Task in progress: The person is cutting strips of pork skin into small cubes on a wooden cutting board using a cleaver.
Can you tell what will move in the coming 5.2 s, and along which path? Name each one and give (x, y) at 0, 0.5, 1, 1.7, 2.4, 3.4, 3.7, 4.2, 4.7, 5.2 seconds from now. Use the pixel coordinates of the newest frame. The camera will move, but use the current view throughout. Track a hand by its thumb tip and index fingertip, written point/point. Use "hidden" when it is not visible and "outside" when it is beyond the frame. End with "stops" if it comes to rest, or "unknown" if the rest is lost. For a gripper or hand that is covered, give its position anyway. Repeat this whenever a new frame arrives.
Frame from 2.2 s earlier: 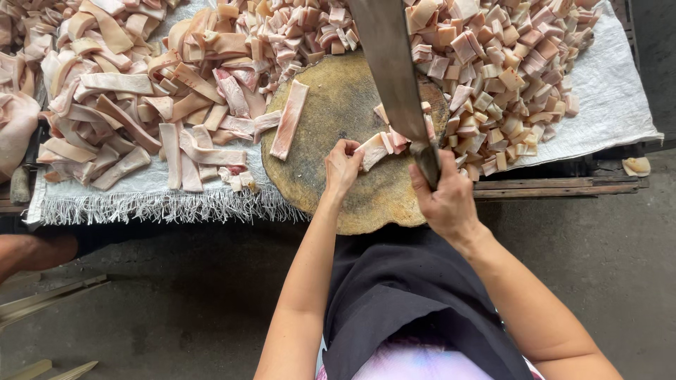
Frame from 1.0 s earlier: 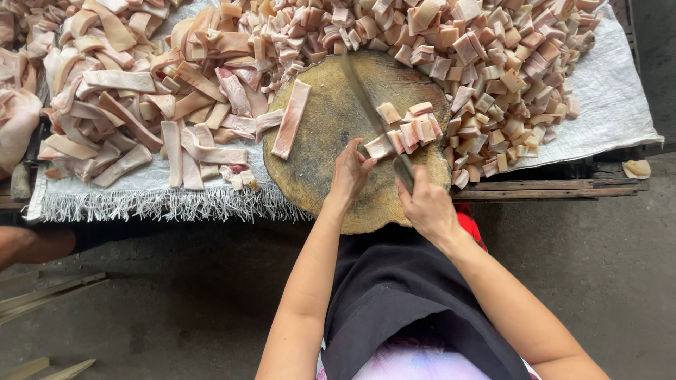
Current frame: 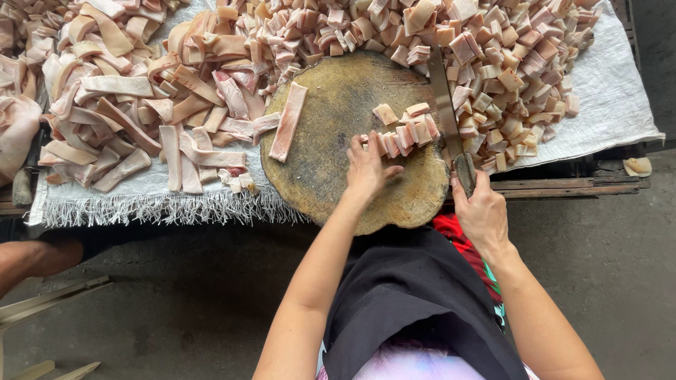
cleaver: (448, 116) (432, 83) (377, 141) (414, 129) (408, 122) (404, 83) (385, 140) (405, 80) (390, 120) (379, 137)
short pork skin strip: (393, 140) (408, 86) (397, 89) hidden hidden hidden hidden hidden hidden hidden
long pink pork skin strip: (288, 121) (288, 121) (286, 119) (375, 120) (365, 164) stops
left hand: (401, 170)/(370, 132) (403, 86)/(382, 53) (286, 134)/(269, 128) (352, 141)/(354, 140) (338, 162)/(343, 166) (349, 165)/(343, 160) (348, 164)/(343, 161) (356, 160)/(351, 157) (358, 160)/(357, 159) (355, 158)/(354, 154)
right hand: (453, 179)/(469, 172) (440, 149)/(452, 142) (409, 187)/(419, 175) (428, 182)/(441, 177) (426, 182)/(438, 175) (425, 167)/(437, 157) (408, 191)/(424, 188) (422, 167)/(434, 160) (416, 181)/(426, 175) (410, 193)/(424, 191)

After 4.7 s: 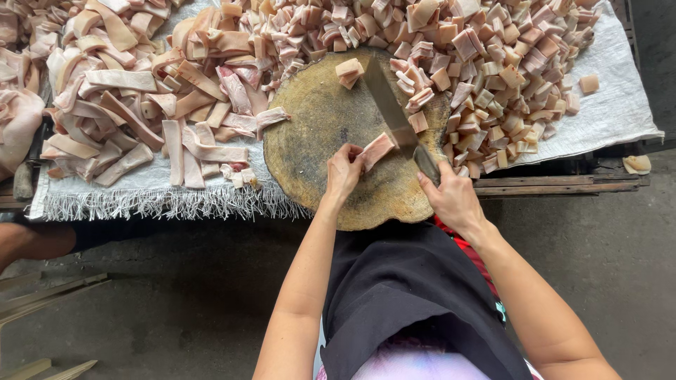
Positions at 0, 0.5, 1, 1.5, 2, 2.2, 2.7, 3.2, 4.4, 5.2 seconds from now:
cleaver: (395, 114) (384, 132) (374, 117) (383, 103) (393, 139) (405, 125) (393, 122) (372, 87) (389, 118) (397, 115)
long pink pork skin strip: (377, 150) (377, 148) (378, 146) (376, 131) (376, 131) hidden hidden hidden hidden hidden
pale pink pork skin strip: (262, 119) (262, 119) (262, 119) (262, 119) (259, 120) (252, 119) (369, 143) (370, 147) (374, 150) (367, 147)
left hand: (362, 155)/(361, 154) (359, 152)/(359, 149) (363, 152)/(362, 148) (343, 146)/(344, 137) (271, 131)/(259, 117) (270, 121)/(259, 125) (352, 153)/(352, 144) (349, 157)/(346, 153) (358, 155)/(359, 153) (366, 155)/(357, 139)
right hand: (420, 175)/(430, 169) (414, 187)/(428, 186) (402, 185)/(414, 182) (412, 180)/(424, 178) (422, 189)/(435, 185) (427, 180)/(441, 176) (415, 183)/(432, 175) (406, 175)/(417, 167) (415, 176)/(426, 173) (418, 182)/(427, 184)

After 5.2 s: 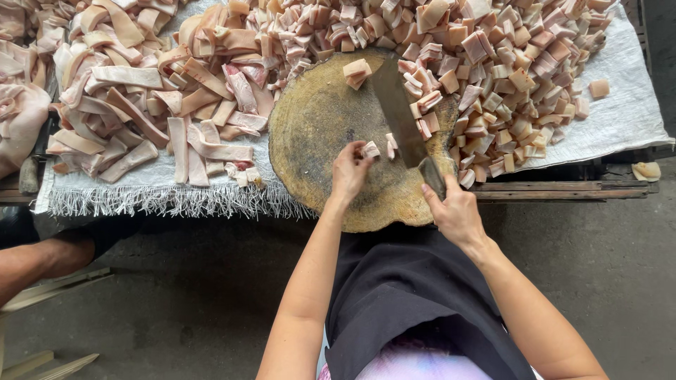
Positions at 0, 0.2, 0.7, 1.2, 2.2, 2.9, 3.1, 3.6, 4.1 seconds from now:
cleaver: (402, 118) (430, 104) (442, 95) (391, 89) (310, 102) (312, 96) (362, 99) (400, 112) (399, 115)
pale pink pork skin strip: (372, 150) (401, 137) (409, 78) (392, 69) hidden hidden hidden hidden hidden
wide pork skin strip: hidden hidden hidden hidden hidden (247, 107) (300, 109) (334, 96) (337, 133)
curved pork skin strip: (220, 151) (220, 151) (220, 151) (220, 151) (227, 156) (239, 99) (289, 100) (313, 116) (311, 128)
long tan pork skin strip: hidden hidden hidden hidden (202, 137) (242, 111) (294, 119) (311, 113) (316, 110)
straight white pork skin strip: hidden hidden hidden hidden (182, 136) (231, 93) (284, 90) (303, 100) (299, 110)
left hand: (371, 158)/(361, 142) (408, 168)/(373, 127) (409, 114)/(384, 70) (340, 112)/(335, 80) (227, 146)/(172, 139) (251, 115)/(230, 82) (313, 123)/(288, 72) (321, 142)/(295, 123) (318, 142)/(316, 134)
right hand: (424, 186)/(433, 188) (444, 172)/(460, 163) (444, 159)/(455, 157) (413, 156)/(422, 149) (337, 150)/(348, 140) (343, 143)/(353, 136) (386, 143)/(397, 139) (420, 169)/(436, 159) (417, 173)/(432, 156)

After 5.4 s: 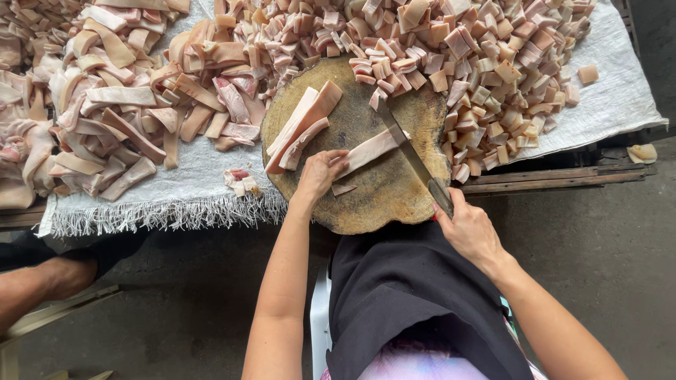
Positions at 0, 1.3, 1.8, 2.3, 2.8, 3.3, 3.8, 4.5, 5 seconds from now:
cleaver: (410, 153) (407, 163) (416, 125) (394, 144) (384, 129) (406, 91) (397, 138) (397, 107) (400, 126)
wide pork skin strip: (371, 150) (375, 154) (373, 162) (364, 164) (377, 162) (382, 157) (375, 169) (369, 165) (366, 166)
left hand: (346, 163)/(345, 152) (357, 164)/(351, 153) (355, 174)/(352, 164) (349, 171)/(344, 162) (365, 168)/(359, 159) (378, 160)/(370, 153) (361, 170)/(357, 162) (346, 173)/(343, 169) (353, 169)/(347, 165)
right hand: (435, 204)/(446, 189) (429, 209)/(443, 200) (446, 202)/(454, 190) (427, 196)/(439, 191) (416, 192)/(428, 186) (433, 173)/(445, 162) (431, 194)/(437, 192) (426, 196)/(434, 192) (426, 180)/(436, 174)

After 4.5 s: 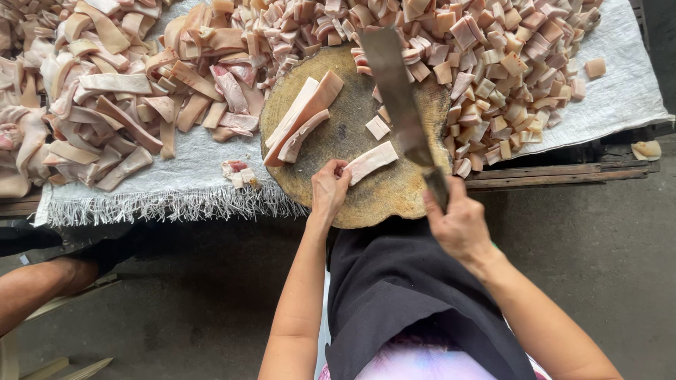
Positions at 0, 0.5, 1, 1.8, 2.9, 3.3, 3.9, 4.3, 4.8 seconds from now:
cleaver: (401, 103) (403, 122) (384, 138) (383, 134) (399, 128) (396, 128) (396, 128) (378, 104) (389, 102)
curved pork skin strip: (302, 133) (302, 133) (302, 133) (302, 133) (301, 136) (325, 134) (363, 156) (366, 154) (364, 151)
left hand: (347, 169)/(344, 165) (354, 165)/(348, 161) (364, 155)/(360, 151) (371, 155)/(367, 152) (316, 152)/(304, 125) (319, 144)/(318, 149) (342, 164)/(336, 161) (345, 163)/(338, 158) (348, 155)/(341, 152)
right hand: (429, 195)/(437, 191) (428, 179)/(438, 173) (409, 191)/(426, 187) (414, 192)/(424, 193) (426, 185)/(443, 180) (426, 182)/(439, 171) (424, 185)/(437, 173) (411, 181)/(419, 178) (419, 172)/(429, 169)

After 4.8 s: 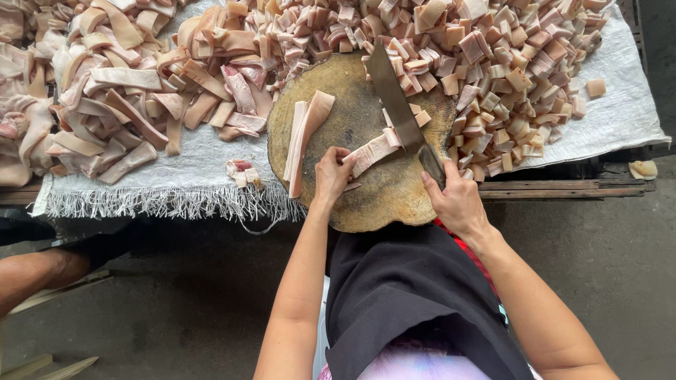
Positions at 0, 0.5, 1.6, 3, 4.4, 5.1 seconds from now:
cleaver: (397, 106) (386, 134) (394, 97) (402, 146) stops
long tan pork skin strip: (304, 134) (304, 134) (304, 134) (316, 146) (332, 155) hidden
left hand: (353, 157)/(346, 154) (348, 155)/(342, 153) (366, 148)/(364, 141) (335, 161)/(336, 154) (339, 196)/(335, 182) (362, 75)/(364, 33)
right hand: (424, 176)/(433, 174) (412, 189)/(427, 186) (422, 179)/(435, 169) (431, 199)/(443, 193) (424, 204)/(439, 198) (427, 201)/(442, 190)

